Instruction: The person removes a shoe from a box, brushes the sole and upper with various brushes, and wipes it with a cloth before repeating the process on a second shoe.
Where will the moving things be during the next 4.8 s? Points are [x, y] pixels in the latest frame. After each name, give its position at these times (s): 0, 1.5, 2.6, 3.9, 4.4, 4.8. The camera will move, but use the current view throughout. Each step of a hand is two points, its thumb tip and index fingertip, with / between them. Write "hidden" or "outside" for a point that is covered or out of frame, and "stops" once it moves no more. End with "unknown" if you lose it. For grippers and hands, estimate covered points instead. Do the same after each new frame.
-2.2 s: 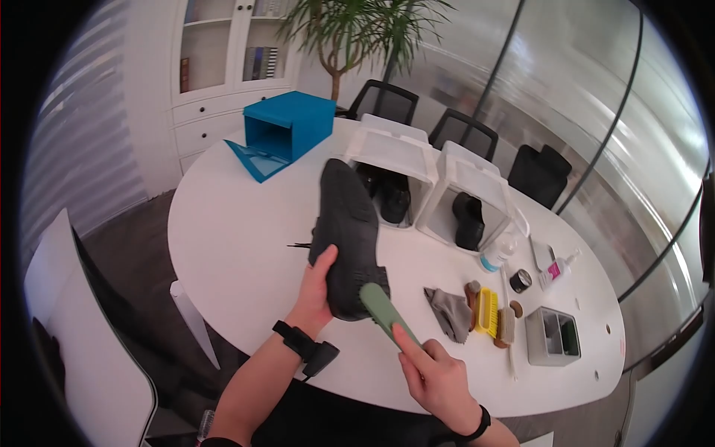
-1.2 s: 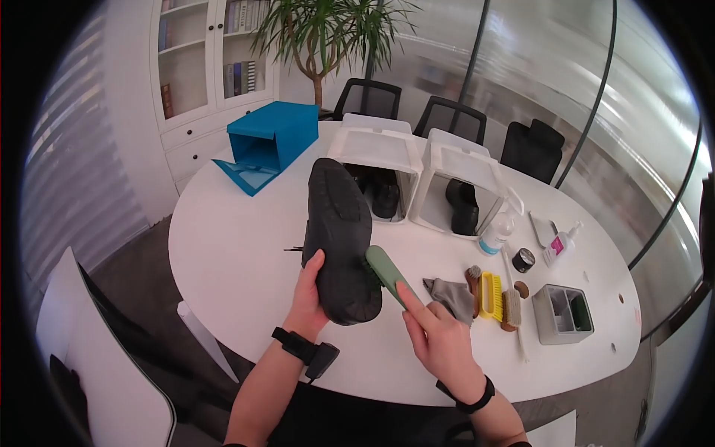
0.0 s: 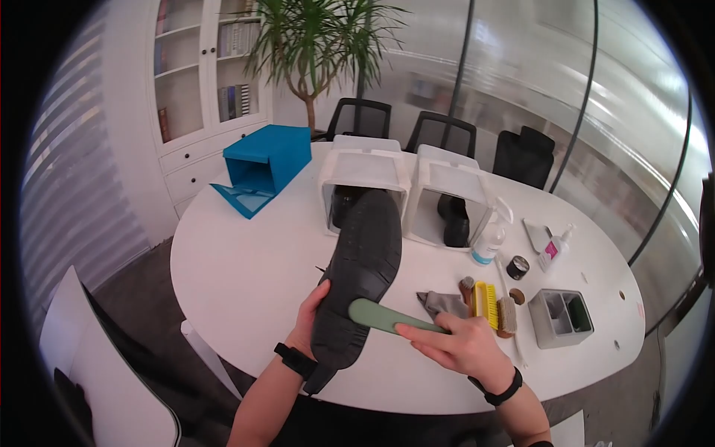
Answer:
black leather lace-up shoe: [360, 278] [362, 283] [353, 277] [368, 280] [386, 307] [356, 283]
green long-handled brush: [394, 322] [403, 252] [405, 287] [390, 305] [367, 335] [418, 330]
left hand: [324, 278]/[352, 273] [334, 282]/[360, 278] [320, 277]/[350, 265] [340, 288]/[353, 284] [350, 296]/[369, 304] [319, 278]/[349, 269]
right hand: [420, 343]/[401, 326] [411, 282]/[410, 253] [416, 318]/[413, 289] [410, 332]/[403, 303] [395, 355]/[376, 337] [441, 351]/[427, 332]

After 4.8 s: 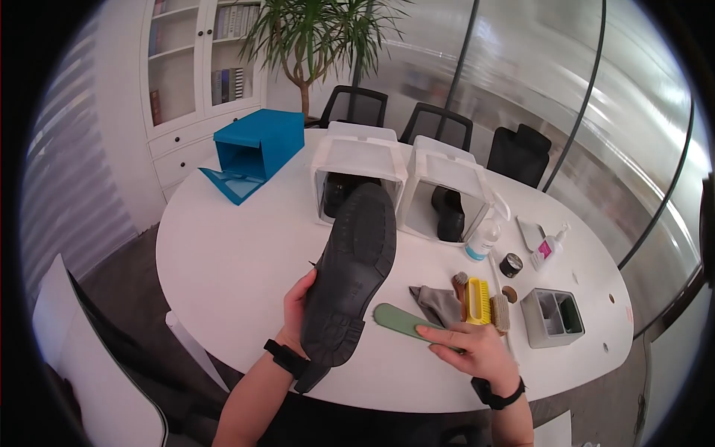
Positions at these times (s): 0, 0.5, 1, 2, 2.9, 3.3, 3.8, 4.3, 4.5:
black leather lace-up shoe: [350, 276] [359, 284] [349, 278] [338, 273] [345, 265] [349, 270] [370, 295] [366, 286] [348, 270]
green long-handled brush: [414, 327] [391, 285] [393, 235] [372, 318] [370, 318] [385, 337] [414, 257] [434, 250] [392, 320]
left hand: [311, 270]/[342, 261] [322, 275]/[351, 269] [319, 267]/[347, 264] [313, 262]/[338, 260] [325, 267]/[337, 262] [316, 264]/[345, 266] [339, 286]/[359, 286] [328, 279]/[354, 276] [312, 266]/[341, 264]
right hand: [437, 350]/[424, 330] [408, 319]/[400, 291] [402, 253]/[403, 230] [391, 346]/[382, 316] [387, 347]/[379, 316] [402, 353]/[395, 328] [424, 289]/[419, 259] [435, 276]/[441, 248] [404, 349]/[398, 318]

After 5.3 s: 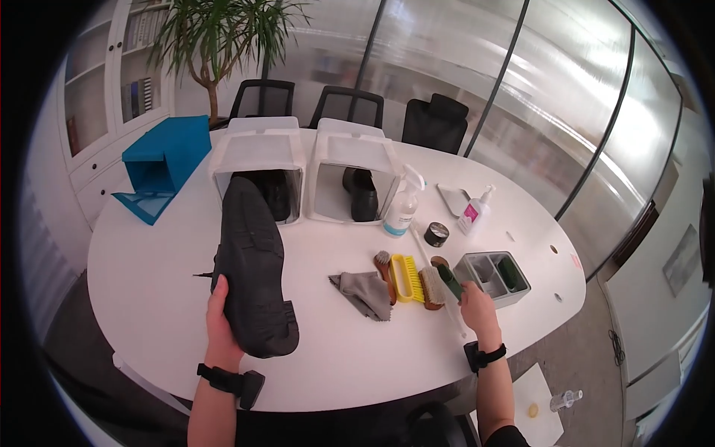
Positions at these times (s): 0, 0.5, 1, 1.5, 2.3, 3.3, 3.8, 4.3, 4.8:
black leather lace-up shoe: [251, 268] [257, 268] [249, 264] [223, 266] [238, 279] [237, 280] [235, 279] [230, 277] [229, 275]
yellow scrub brush: [406, 278] [406, 278] [406, 278] [398, 275] [401, 266] [292, 308] [264, 299] [263, 294] [260, 291]
left hand: [220, 274]/[245, 263] [226, 278]/[247, 266] [219, 277]/[241, 262] [226, 278]/[236, 268] [239, 277]/[245, 285] [239, 280]/[247, 288] [242, 280]/[250, 292] [234, 279]/[241, 285] [234, 276]/[245, 284]
right hand: [463, 294]/[463, 286] [462, 304]/[459, 290] [411, 293]/[415, 286] [395, 289]/[405, 291] [405, 256]/[407, 270] [298, 328]/[310, 282] [278, 324]/[267, 278] [278, 320]/[267, 273] [275, 314]/[264, 265]

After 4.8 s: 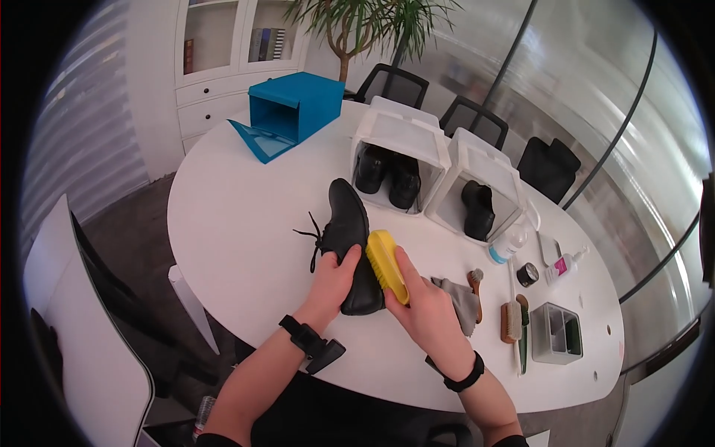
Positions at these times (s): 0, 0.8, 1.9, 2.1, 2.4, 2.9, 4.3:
black leather lace-up shoe: [349, 241] [349, 242] [355, 244] [352, 245] [353, 244] [364, 246] [423, 244]
yellow scrub brush: [387, 268] [363, 198] [349, 174] [367, 197] [384, 253] [414, 309] [469, 229]
left hand: [356, 244]/[358, 255] [359, 248]/[354, 266] [363, 251]/[351, 271] [362, 249]/[354, 267] [363, 250]/[356, 260] [380, 268]/[370, 259] [429, 262]/[427, 249]
right hand: [391, 295]/[403, 246] [371, 220]/[373, 178] [356, 188]/[354, 160] [372, 217]/[376, 178] [387, 275]/[399, 228] [414, 339]/[432, 295] [472, 256]/[479, 203]

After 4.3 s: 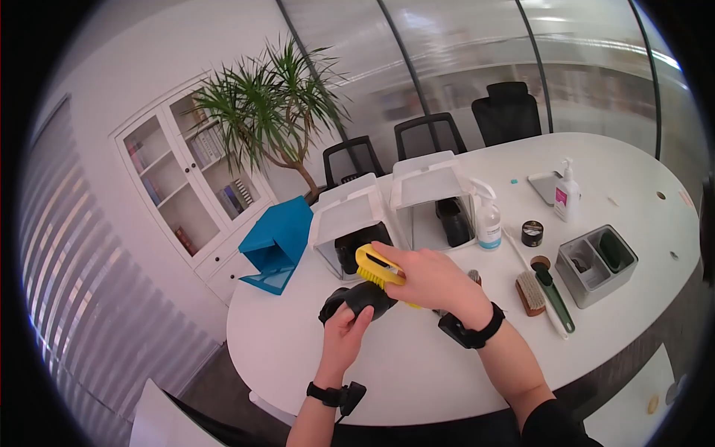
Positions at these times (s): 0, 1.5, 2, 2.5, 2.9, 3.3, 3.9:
black leather lace-up shoe: [363, 301] [356, 325] [375, 328] [378, 330] [378, 331] [361, 326] [351, 324]
yellow scrub brush: [383, 270] [345, 291] [329, 289] [353, 291] [383, 299] [378, 304] [351, 292]
left hand: [372, 311]/[374, 301] [316, 304]/[318, 302] [335, 306]/[338, 310] [338, 304]/[341, 306] [338, 302]/[342, 304] [320, 307]/[322, 312] [307, 310]/[312, 313]
right hand: [392, 290]/[377, 246] [358, 300]/[338, 271] [338, 294]/[321, 281] [357, 292]/[340, 274] [387, 302]/[369, 281] [388, 308]/[371, 286] [367, 304]/[348, 276]

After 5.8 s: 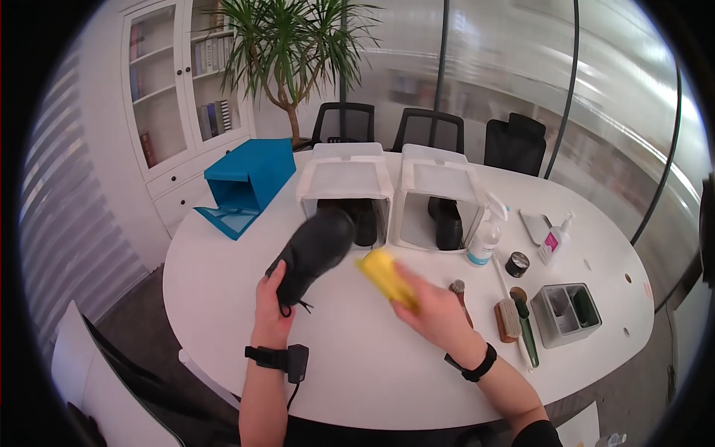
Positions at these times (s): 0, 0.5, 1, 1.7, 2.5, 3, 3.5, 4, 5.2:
black leather lace-up shoe: [309, 253] [284, 247] [307, 269] [320, 285] [309, 253] [328, 244] [344, 249] [334, 247] [333, 251]
yellow scrub brush: [388, 280] [430, 247] [404, 269] [292, 263] [352, 269] [330, 290] [353, 262] [419, 267] [533, 319]
left hand: [279, 264]/[287, 261] [278, 266]/[278, 247] [320, 278]/[320, 266] [352, 303]/[347, 275] [284, 269]/[307, 246] [265, 274]/[305, 263] [265, 275]/[305, 277] [268, 271]/[306, 257] [297, 279]/[306, 262]
right hand: [398, 303]/[398, 264] [442, 249]/[437, 240] [421, 285]/[421, 252] [322, 278]/[291, 228] [354, 286]/[368, 244] [349, 310]/[333, 270] [356, 289]/[356, 240] [423, 296]/[437, 232] [535, 331]/[547, 304]

